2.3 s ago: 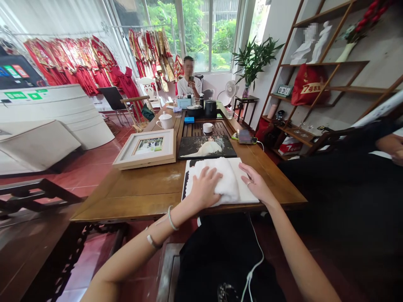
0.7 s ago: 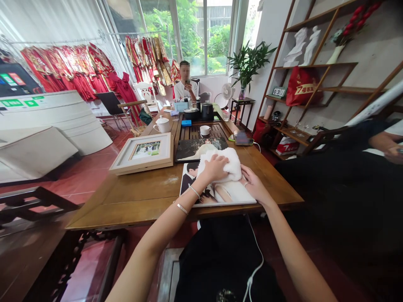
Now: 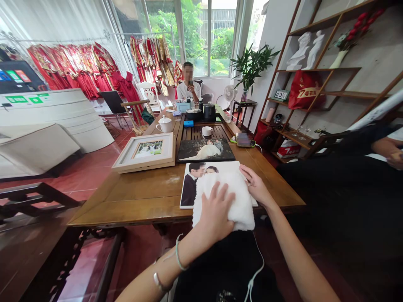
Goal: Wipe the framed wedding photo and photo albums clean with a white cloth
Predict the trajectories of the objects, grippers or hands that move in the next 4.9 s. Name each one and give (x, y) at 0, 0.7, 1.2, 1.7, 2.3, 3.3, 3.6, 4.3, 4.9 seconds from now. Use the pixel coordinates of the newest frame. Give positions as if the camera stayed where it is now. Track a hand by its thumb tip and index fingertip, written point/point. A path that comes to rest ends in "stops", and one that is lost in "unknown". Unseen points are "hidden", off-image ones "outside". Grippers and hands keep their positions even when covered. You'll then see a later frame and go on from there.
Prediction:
white cloth: (224, 200) (204, 166) (194, 192) (192, 195) (151, 192) (148, 194) stops
white wedding photo plaque with yellow stand: (215, 182) (215, 182) (215, 182) (215, 182) (215, 182) (226, 185) (231, 157) (224, 172) (217, 180)
left hand: (230, 220)/(234, 196) (207, 177)/(210, 165) (197, 208)/(203, 188) (192, 210)/(199, 191) (157, 203)/(163, 187) (186, 209)/(188, 204) (216, 196)/(211, 184) (196, 175)/(195, 174) (203, 185)/(189, 181)
right hand: (240, 181)/(239, 166) (239, 179)/(238, 168) (240, 178)/(240, 166) (223, 215)/(218, 189) (207, 215)/(205, 191) (226, 199)/(217, 194) (251, 171)/(250, 169) (263, 178)/(261, 173) (238, 202)/(247, 184)

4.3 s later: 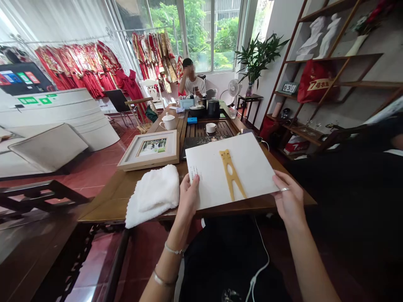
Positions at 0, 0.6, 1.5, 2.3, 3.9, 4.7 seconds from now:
white cloth: (154, 193) (154, 193) (154, 193) (154, 193) hidden (170, 181)
white wedding photo plaque with yellow stand: (230, 170) (222, 178) stops
left hand: (201, 173)/(199, 172) (208, 184)/(194, 179) (208, 183)/(194, 180) (178, 186)/(174, 178) unknown
right hand: (271, 176)/(269, 170) (244, 201)/(253, 182) (242, 201)/(252, 185) (244, 164)/(243, 161) stops

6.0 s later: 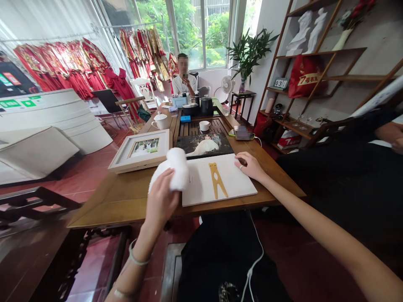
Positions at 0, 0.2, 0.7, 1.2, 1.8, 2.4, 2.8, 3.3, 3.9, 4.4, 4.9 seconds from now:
white cloth: (170, 173) (191, 180) (191, 169) (195, 186) (199, 171) (204, 178) (210, 163) (219, 191) (220, 159) (227, 182) (219, 193)
left hand: (175, 191)/(177, 177) (200, 194)/(200, 177) (202, 181)/(203, 163) (206, 202)/(206, 177) (213, 184)/(211, 164) (222, 195)/(216, 170) (228, 176)/(223, 158) (239, 214)/(237, 187) (236, 171)/(233, 156) (250, 202)/(243, 180) (231, 215)/(231, 188)
right hand: (236, 163)/(234, 160) (235, 166)/(231, 163) (235, 167)/(227, 163) (234, 168)/(227, 163) (234, 168)/(227, 163) (234, 167)/(227, 163) (234, 168)/(226, 163) (236, 170)/(227, 164) (239, 169)/(236, 165) (238, 165)/(236, 161) (233, 167)/(228, 163)

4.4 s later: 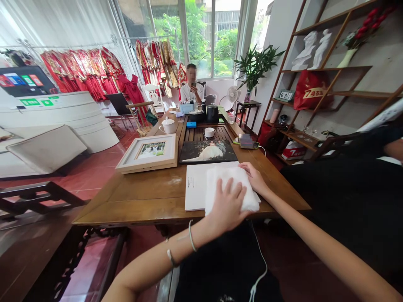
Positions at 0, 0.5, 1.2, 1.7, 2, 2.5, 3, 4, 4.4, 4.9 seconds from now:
white cloth: (230, 189) (222, 199) (230, 188) (215, 199) (200, 172) (199, 194) (197, 176) (197, 191) (198, 164) (213, 185)
left hand: (253, 210)/(246, 188) (233, 223)/(234, 195) (247, 205)/(245, 185) (212, 221)/(231, 199) (205, 186)/(210, 169) (199, 217)/(212, 192) (205, 191)/(205, 173) (204, 210)/(209, 188) (209, 175)/(207, 162) (224, 203)/(227, 182)
right hand: (241, 173)/(239, 168) (237, 174)/(231, 170) stops

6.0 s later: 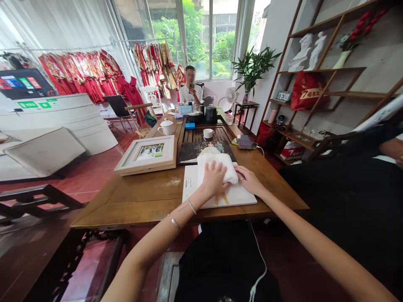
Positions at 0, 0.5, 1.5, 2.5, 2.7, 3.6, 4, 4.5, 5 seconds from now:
white cloth: (217, 169) (225, 201) (231, 186) (207, 179) (211, 197) (193, 175) (198, 196) (195, 173) (198, 187)
left hand: (230, 183)/(227, 170) (239, 225)/(239, 198) (246, 204)/(243, 183) (209, 195)/(217, 176) (205, 219)/(224, 195) (200, 188)/(208, 170) (219, 228)/(214, 192) (210, 187)/(208, 166) (203, 204)/(213, 182)
right hand: (237, 175)/(229, 171) (237, 174)/(230, 171) (242, 170)/(238, 167) (233, 176)/(229, 170) stops

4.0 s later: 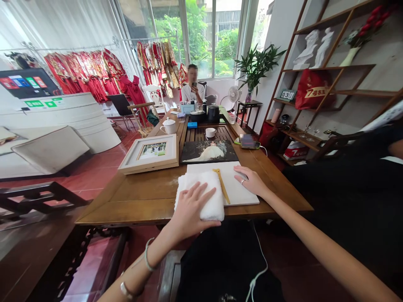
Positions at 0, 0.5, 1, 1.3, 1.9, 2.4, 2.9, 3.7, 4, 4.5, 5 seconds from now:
white cloth: (200, 195) (197, 172) (200, 186) (195, 189) (209, 174) (198, 192) (209, 166) (226, 195) (220, 170) (228, 172) (225, 207)
left hand: (221, 227)/(216, 191) (212, 186)/(210, 165) (205, 204)/(215, 182) (199, 204)/(210, 183) (218, 188)/(225, 171) (197, 213)/(214, 189) (217, 176)/(222, 163) (239, 217)/(241, 192) (229, 184)/(234, 169) (236, 189)/(245, 175) (233, 232)/(248, 210)
right hand: (235, 176)/(231, 170) (235, 176)/(231, 170) (235, 176)/(231, 170) (235, 176)/(231, 170) (234, 176)/(231, 170) (235, 176)/(231, 170) (235, 176)/(231, 171) (240, 174)/(232, 170) (241, 174)/(239, 172) (246, 171)/(245, 166) (237, 174)/(233, 172)

